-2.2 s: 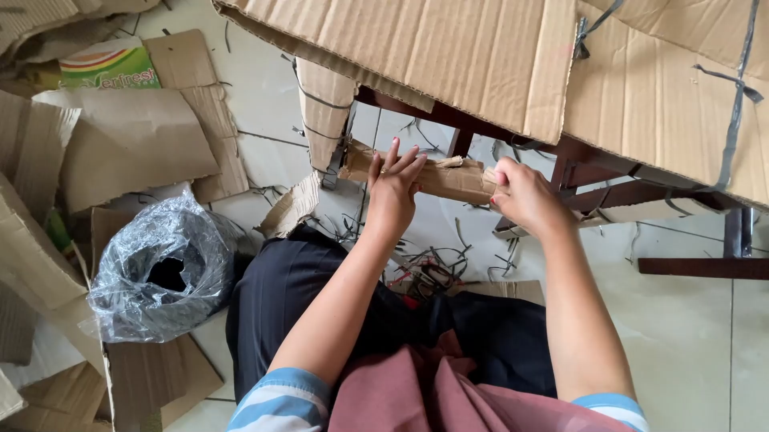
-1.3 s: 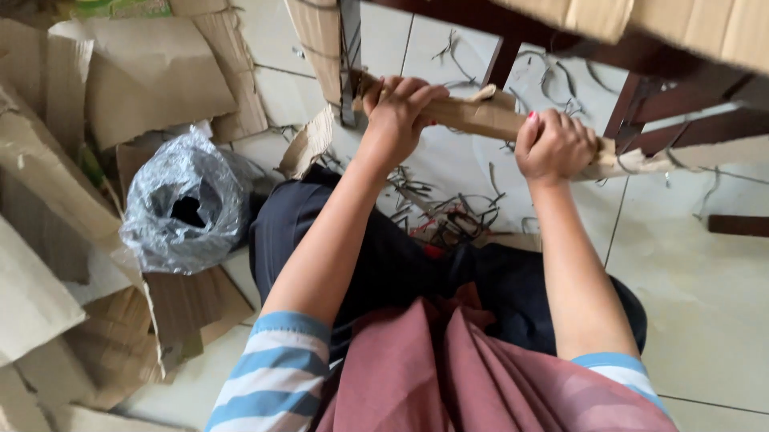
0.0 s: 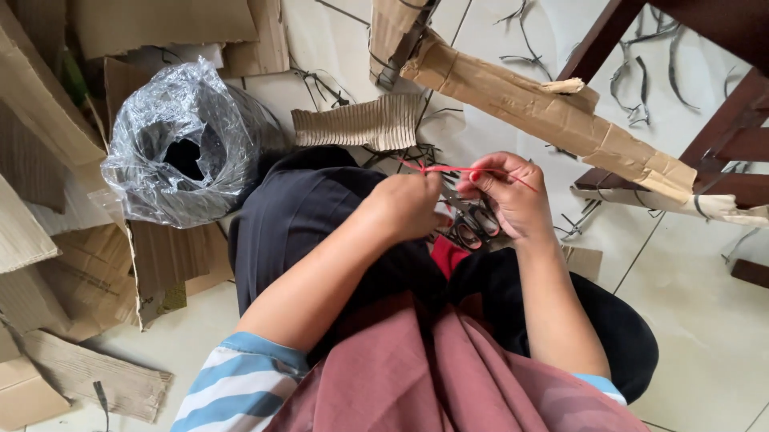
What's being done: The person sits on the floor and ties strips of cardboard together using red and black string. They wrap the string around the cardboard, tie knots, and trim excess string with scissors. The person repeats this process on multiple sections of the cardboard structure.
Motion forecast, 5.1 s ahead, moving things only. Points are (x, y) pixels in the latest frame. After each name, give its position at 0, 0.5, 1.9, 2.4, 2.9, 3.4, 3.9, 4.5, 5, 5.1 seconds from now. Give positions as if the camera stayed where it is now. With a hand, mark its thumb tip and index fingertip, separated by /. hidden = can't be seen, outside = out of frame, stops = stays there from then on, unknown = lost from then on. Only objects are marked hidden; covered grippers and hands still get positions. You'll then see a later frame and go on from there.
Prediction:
red string: (447, 169) hidden hidden hidden hidden hidden hidden (439, 141) stops
long black string: hidden (436, 205) (426, 206) (431, 208) (451, 170) (499, 134) (461, 151) (517, 176) (511, 201) (516, 209)
left hand: (448, 223)/(428, 184) (488, 167)/(487, 156) (435, 178)/(439, 177) (438, 173)/(440, 177) (445, 161)/(445, 166) (446, 131)/(447, 98) (468, 156)/(463, 175) (438, 224)/(421, 132) (453, 230)/(444, 214) (456, 205)/(451, 191)
right hand: (470, 173)/(474, 168) (511, 142)/(540, 100) (468, 170)/(473, 172) (477, 166)/(480, 170) (476, 163)/(478, 165) (558, 137)/(553, 132) (470, 146)/(474, 139) (537, 149)/(536, 157) (581, 154)/(574, 166) (545, 147)/(542, 161)

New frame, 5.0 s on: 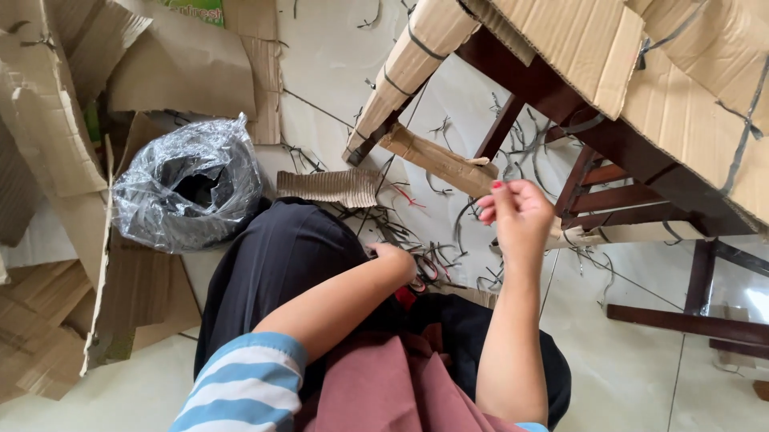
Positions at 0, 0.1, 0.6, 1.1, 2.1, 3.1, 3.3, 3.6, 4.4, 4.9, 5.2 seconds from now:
long black string: (461, 216) (464, 227) (451, 209) (449, 207) (460, 183) (464, 175) (465, 174) stops
left hand: (407, 277)/(398, 267) (410, 254)/(405, 245) (424, 259)/(418, 263) (441, 235)/(426, 213) (445, 207)/(445, 211) (466, 195)/(465, 191) (466, 194)/(464, 192) (465, 195)/(463, 195) (469, 188)/(476, 182) (469, 193)/(472, 194) (462, 190)/(465, 187)
right hand: (499, 182)/(496, 191) (478, 184)/(477, 194) (469, 152)/(467, 160) (459, 151)/(465, 158) (443, 189)/(459, 154) (443, 253)/(442, 244) (446, 252)/(448, 242) (452, 221)/(472, 208) (475, 210)/(473, 199) (469, 197)/(486, 177) (470, 192)/(472, 189)

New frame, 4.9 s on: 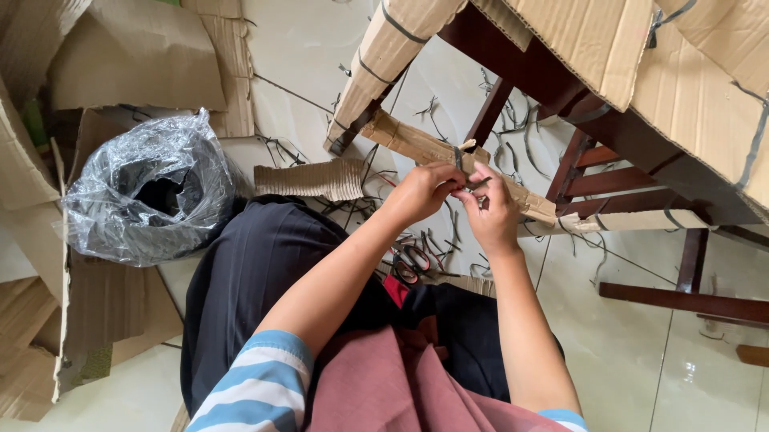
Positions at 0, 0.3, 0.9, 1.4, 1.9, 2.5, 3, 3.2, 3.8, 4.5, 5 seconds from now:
long black string: (459, 164) (459, 163) (453, 162) (457, 161) (455, 167) (446, 163) (448, 150) (449, 147) (453, 156) (463, 149) (458, 149)
left hand: (458, 184)/(462, 185) (451, 181)/(454, 178) (433, 189)/(446, 138) (450, 188)/(446, 174) (437, 195)/(437, 193) (414, 207)/(430, 201) (446, 166)/(448, 151) (447, 160)/(448, 156) (447, 159)/(447, 155) (439, 159)/(446, 157) (438, 154)/(446, 155)
right hand: (459, 189)/(477, 167) (460, 183)/(462, 179) (451, 182)/(448, 183) (457, 181)/(451, 179) (464, 161)/(461, 162) (453, 132)/(457, 141) (461, 130)/(461, 140) (473, 137)/(474, 136) (442, 179)/(442, 190) (464, 155)/(480, 160) (462, 162)/(466, 153)

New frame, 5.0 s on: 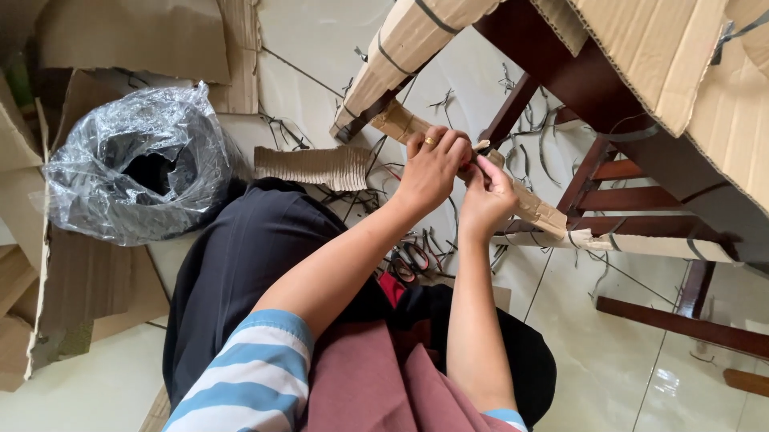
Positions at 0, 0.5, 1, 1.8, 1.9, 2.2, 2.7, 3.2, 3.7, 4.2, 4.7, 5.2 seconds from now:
long black string: (473, 152) (477, 153) (477, 156) (469, 158) (467, 156) (465, 158) (462, 168) (462, 167) (468, 168) (472, 169) (478, 166) (471, 162)
scissors with red and black handles: (406, 258) (406, 258) (406, 258) (406, 258) (406, 258) (406, 258) (406, 258) (406, 258) (401, 253) (448, 274) (460, 262) (477, 268)
left hand: (452, 156)/(461, 157) (460, 157)/(467, 155) (471, 171)/(471, 165) (450, 162)/(451, 168) (444, 162)/(448, 166) (439, 158)/(433, 158) (443, 194)/(441, 189) (443, 204)/(445, 202) (434, 200)/(441, 213) (421, 202)/(427, 201) (435, 195)/(427, 182) (458, 181)/(459, 186)
right hand: (476, 166)/(482, 157) (475, 170)/(475, 161) (476, 161)/(467, 160) (477, 158)/(479, 163) (478, 156)/(481, 161) (489, 164)/(489, 175) (455, 200)/(457, 210) (443, 207)/(440, 209) (402, 274)/(416, 260) (443, 307)/(442, 268) (462, 296)/(452, 275) (474, 300)/(471, 279)

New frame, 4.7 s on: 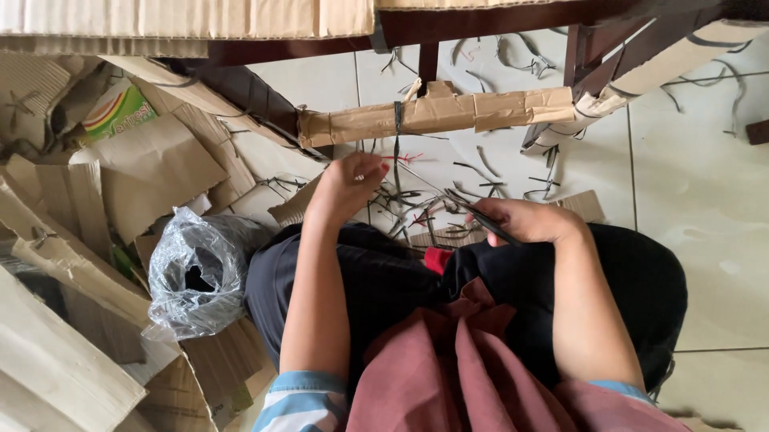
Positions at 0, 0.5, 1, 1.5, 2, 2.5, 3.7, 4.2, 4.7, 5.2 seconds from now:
short black string: hidden hidden hidden hidden hidden hidden (508, 143) (507, 145) (506, 148) (522, 129)
scissors with red and black handles: (471, 212) (497, 207) (461, 204) (468, 199) (405, 216) stops
left hand: (387, 174)/(382, 163) (413, 140)/(419, 143) (389, 172)/(390, 174) (391, 196)/(395, 190) (418, 219)/(416, 211) (422, 217)/(420, 208) (504, 165)/(516, 166) (499, 165)/(484, 140) (508, 157)/(489, 136) (522, 170)/(528, 165)
right hand: (485, 247)/(476, 227) (505, 243)/(502, 219) (460, 231)/(454, 213) (474, 216)/(473, 211) (449, 214)/(450, 222) (488, 202)/(492, 205) (512, 102)/(515, 99) (509, 116)/(508, 99) (496, 127)/(504, 101) (531, 144)/(504, 133)

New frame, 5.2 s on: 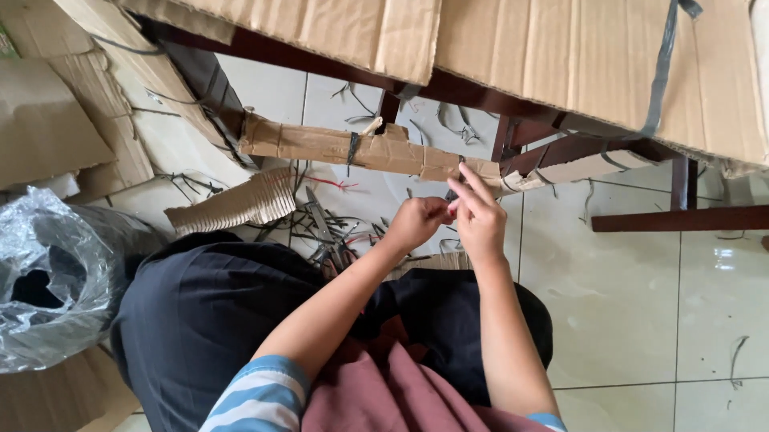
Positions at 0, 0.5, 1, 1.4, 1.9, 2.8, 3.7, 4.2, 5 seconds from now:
short black string: (458, 180) (459, 179) (465, 178) (474, 184) (480, 186) (475, 186) (476, 176) (467, 178) (459, 176)
left hand: (449, 215)/(455, 212) (439, 211)/(440, 213) (447, 219)/(446, 228) (462, 191)/(465, 190) (469, 186)/(470, 187) (453, 197)/(452, 190) (463, 195)/(473, 196) (451, 176)/(458, 171) (446, 194)/(447, 189)
right hand: (467, 195)/(448, 180) (465, 187)/(453, 186) (456, 196)/(460, 196) (467, 200)/(469, 204) (477, 211)/(478, 211) (468, 219)/(472, 224) (474, 198)/(481, 180) (462, 196)/(457, 202) (468, 199)/(464, 196)

